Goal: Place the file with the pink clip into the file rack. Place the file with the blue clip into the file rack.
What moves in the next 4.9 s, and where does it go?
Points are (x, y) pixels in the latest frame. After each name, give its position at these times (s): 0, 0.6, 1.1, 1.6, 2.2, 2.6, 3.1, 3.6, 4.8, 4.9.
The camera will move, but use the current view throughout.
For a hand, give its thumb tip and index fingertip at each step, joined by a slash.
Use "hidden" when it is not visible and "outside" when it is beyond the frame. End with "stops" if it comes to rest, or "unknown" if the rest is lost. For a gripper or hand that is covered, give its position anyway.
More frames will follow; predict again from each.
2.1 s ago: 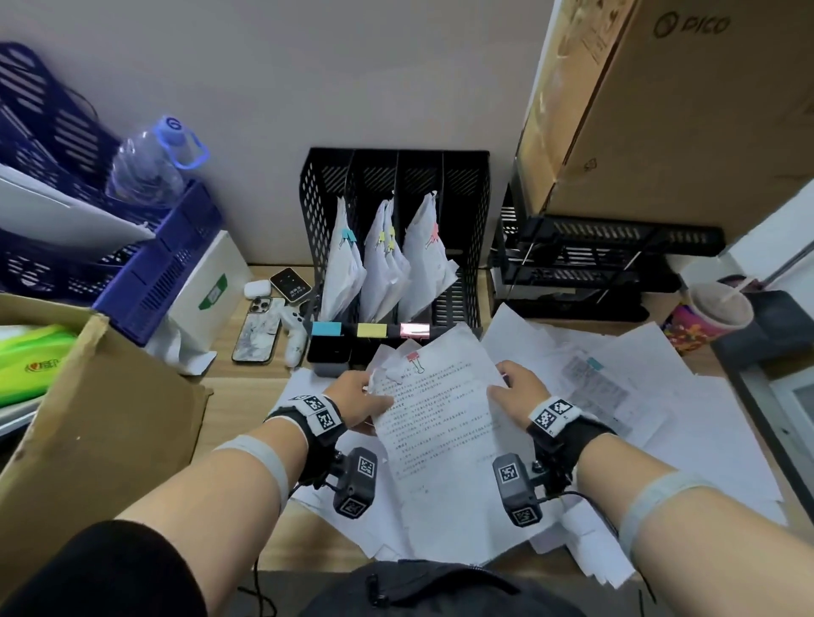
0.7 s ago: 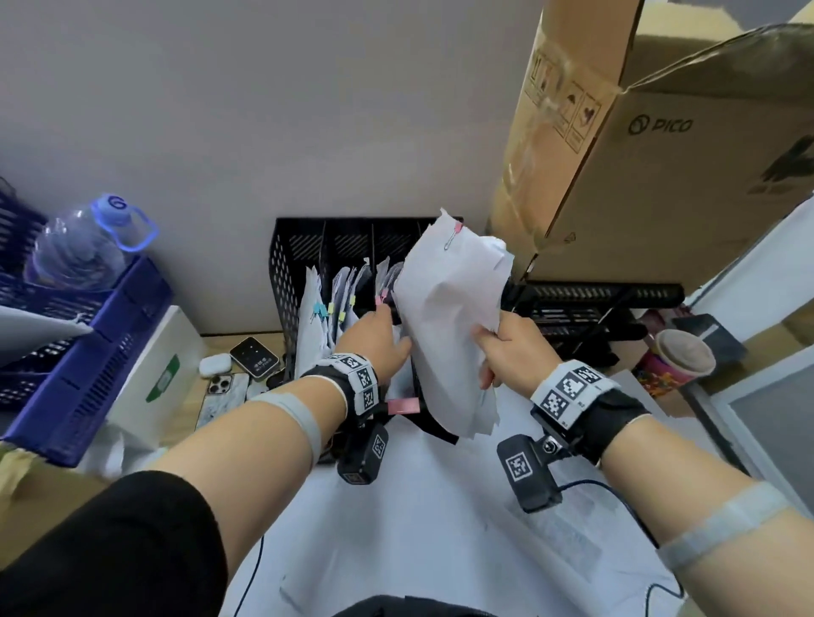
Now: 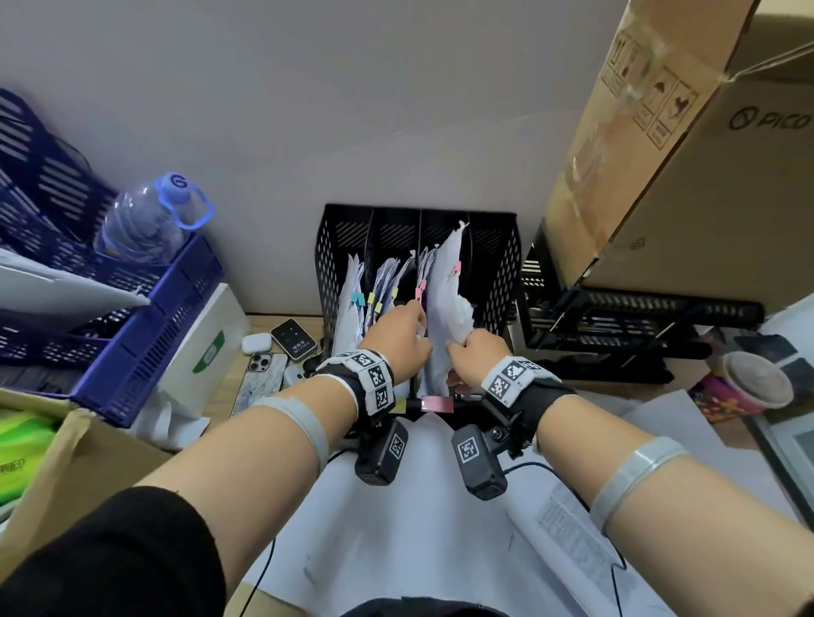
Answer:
printed file with blue clip: (579, 534) (579, 534) (579, 534) (651, 533) (536, 544) (427, 549) (392, 524) (417, 428) (343, 276) (342, 289)
left hand: (425, 336)/(423, 326) (471, 359)/(464, 327) (551, 499)/(547, 475) (549, 505)/(540, 492) (457, 489)/(448, 487) (366, 496)/(370, 491) (351, 482)/(359, 469) (404, 400)/(401, 373) (306, 340)/(309, 331) (309, 338)/(312, 329)
right hand: (455, 337)/(466, 360) (470, 401)/(460, 412) (628, 566)/(636, 553) (663, 558)/(652, 553) (577, 512)/(558, 504) (489, 511)/(474, 507) (352, 533)/(393, 496) (426, 438)/(434, 392) (338, 295)/(339, 322) (341, 324)/(347, 346)

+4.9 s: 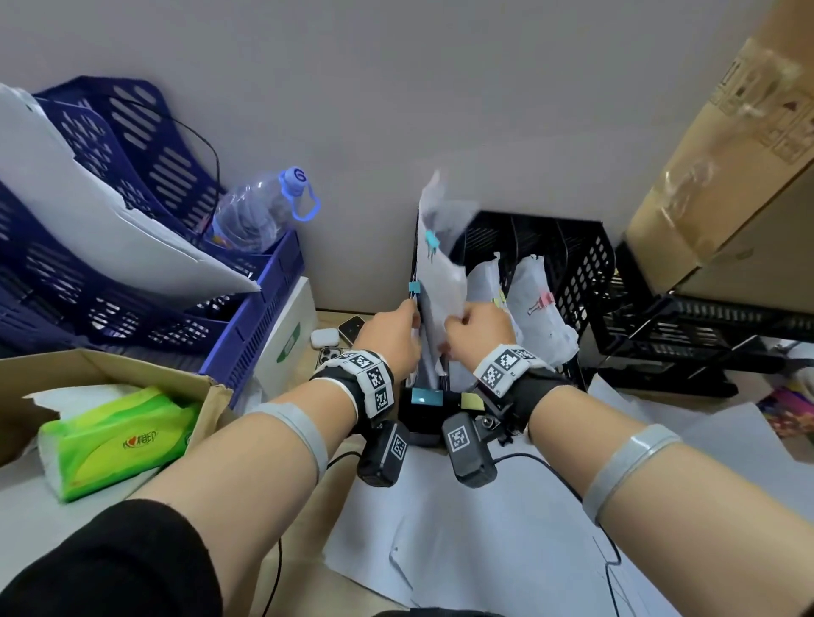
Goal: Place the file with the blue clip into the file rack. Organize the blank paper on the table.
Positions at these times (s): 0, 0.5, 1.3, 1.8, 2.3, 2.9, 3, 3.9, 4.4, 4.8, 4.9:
printed file with blue clip: (441, 286) (446, 332) stops
stack of blank white paper: (471, 528) (471, 528) (524, 543) (472, 543) (417, 539) (402, 568) (399, 574) (537, 455) (790, 551) (812, 553) (808, 548)
left hand: (415, 332)/(416, 323) (424, 351)/(417, 308) (482, 520)/(457, 504) (415, 560)/(409, 550) (353, 571)/(335, 595) (359, 557)/(348, 544) (355, 552)/(355, 533) (484, 426)/(474, 416) (632, 477)/(621, 456) (679, 540)/(652, 513) (689, 540)/(656, 507)
right hand: (452, 319)/(458, 341) (447, 377)/(437, 382) (558, 541)/(549, 535) (524, 542)/(530, 522) (481, 503)/(477, 492) (437, 532)/(451, 495) (437, 531)/(454, 488) (560, 471)/(554, 469) (813, 593)/(802, 596) outside outside

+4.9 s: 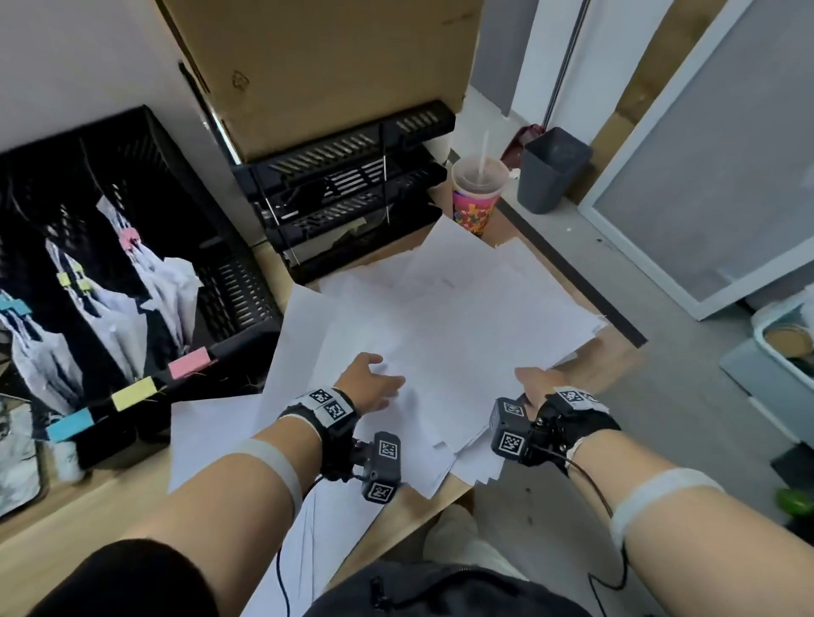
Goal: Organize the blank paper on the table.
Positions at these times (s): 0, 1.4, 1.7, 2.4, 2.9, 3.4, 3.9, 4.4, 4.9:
stack of blank white paper: (464, 337) (419, 377) (408, 312) (400, 315) (415, 313) (431, 292) (432, 311) (429, 309) (420, 315)
left hand: (403, 381)/(385, 364) (356, 376)/(370, 360) (345, 346)/(356, 323) (357, 322)/(337, 284) (386, 318)/(355, 274) (377, 282)/(370, 263) (399, 315)/(376, 277) (401, 329)/(381, 292) (400, 329)/(375, 293)
right hand: (518, 374)/(528, 378) (468, 385)/(500, 380) (471, 339)/(477, 319) (461, 339)/(466, 302) (477, 336)/(491, 281) (492, 303)/(491, 274) (485, 313)/(505, 285) (498, 234)/(524, 252) (489, 236)/(528, 242)

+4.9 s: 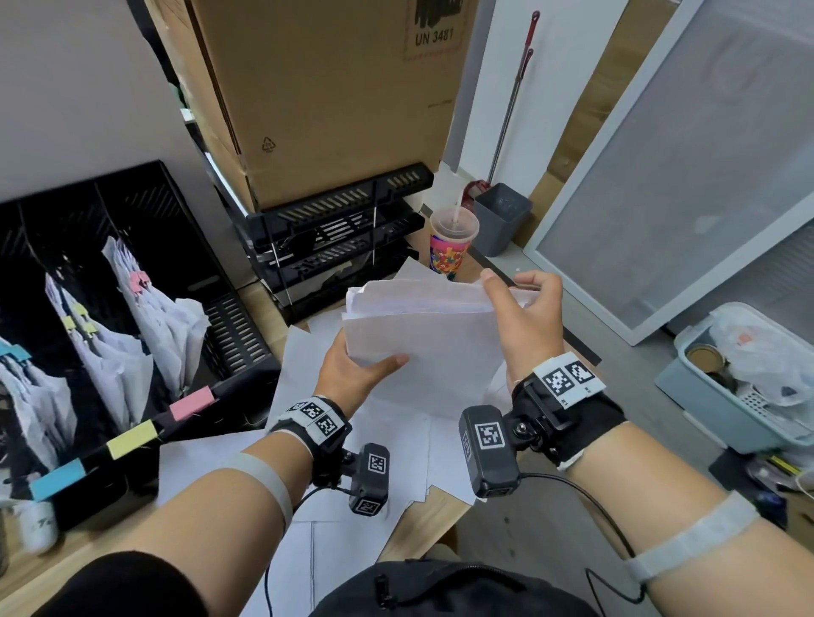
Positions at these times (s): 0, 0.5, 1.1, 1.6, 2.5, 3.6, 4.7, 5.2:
stack of blank white paper: (426, 341) (433, 335) (420, 360) (388, 426) (419, 416) (393, 420) (366, 420) (347, 414)
left hand: (406, 355)/(378, 325) (407, 364)/(382, 336) (367, 365)/(367, 362) (336, 437)/(332, 425) (382, 412)/(359, 410) (350, 420)/(348, 413) (300, 407)/(296, 406) (310, 415)/(292, 405)
right hand: (487, 271)/(515, 276) (472, 329)/(489, 311) (465, 327)/(467, 336) (419, 433)/(436, 416) (470, 417)/(466, 420) (485, 353)/(491, 356) (438, 429)/(434, 437) (393, 439)/(389, 423)

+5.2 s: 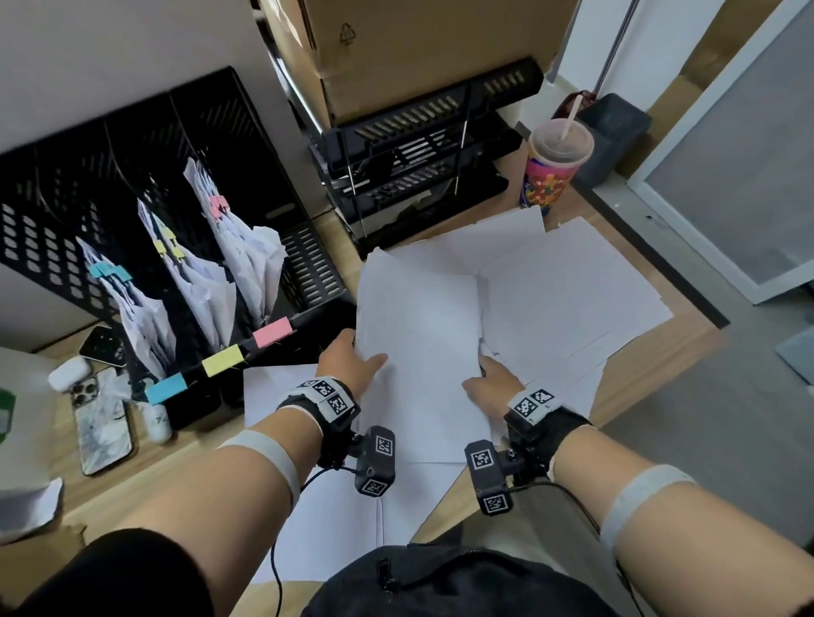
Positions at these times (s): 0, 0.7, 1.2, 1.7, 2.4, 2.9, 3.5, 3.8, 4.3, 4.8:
stack of blank white paper: (420, 356) (445, 209) (447, 298) (354, 429) (322, 471) (347, 454) (392, 457) (391, 459) (382, 458) (369, 460)
left hand: (383, 354)/(365, 342) (386, 279)/(377, 264) (401, 302)/(395, 294) (300, 423)/(299, 417) (268, 465)/(253, 447) (290, 409)/(285, 397) (355, 435)/(332, 396) (348, 439)/(335, 407) (332, 443)/(321, 414) (346, 438)/(323, 388)
right hand: (468, 387)/(463, 369) (499, 258)/(510, 222) (504, 311)/(502, 317) (394, 415)/(397, 421) (366, 468)/(399, 437) (394, 451)/(395, 442) (424, 477)/(452, 468) (420, 474)/(437, 472) (393, 477)/(438, 467) (389, 479)/(383, 437)

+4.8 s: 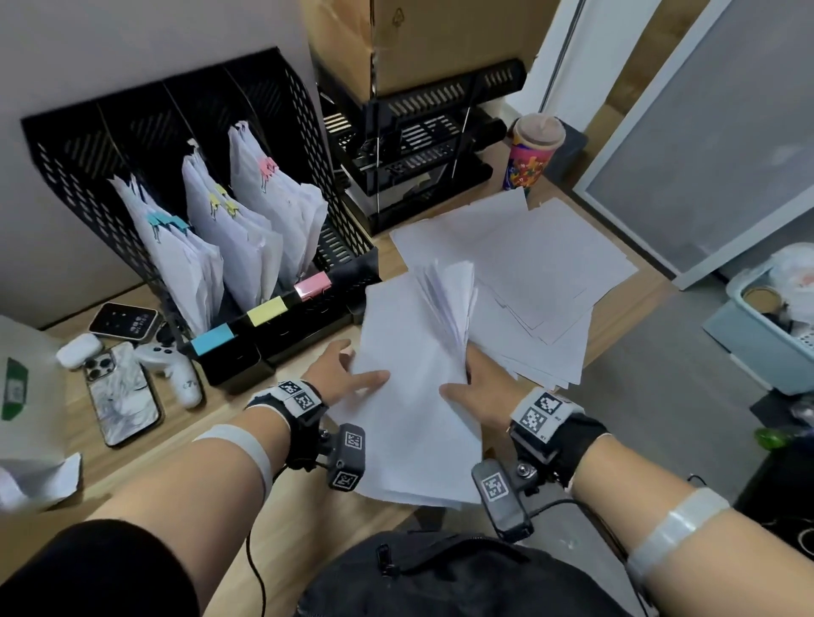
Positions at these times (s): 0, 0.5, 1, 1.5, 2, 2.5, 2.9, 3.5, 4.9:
stack of blank white paper: (413, 388) (472, 263) (486, 299) (519, 267) (582, 236) (554, 262) (558, 277) (521, 315) (530, 230)
left hand: (387, 375)/(353, 342) (427, 269)/(410, 247) (447, 304)/(442, 286) (469, 246)/(460, 262) (510, 237)/(499, 230) (490, 277)/(476, 263) (477, 281)/(458, 258) (487, 296)/(461, 283) (511, 225)/(477, 199)
right hand: (443, 387)/(433, 356) (542, 284)/(550, 223) (544, 310)/(550, 280) (548, 307)/(548, 296) (616, 263)/(611, 260) (598, 282)/(594, 288) (610, 292)/(596, 295) (558, 316)/(581, 323) (573, 248)/(577, 219)

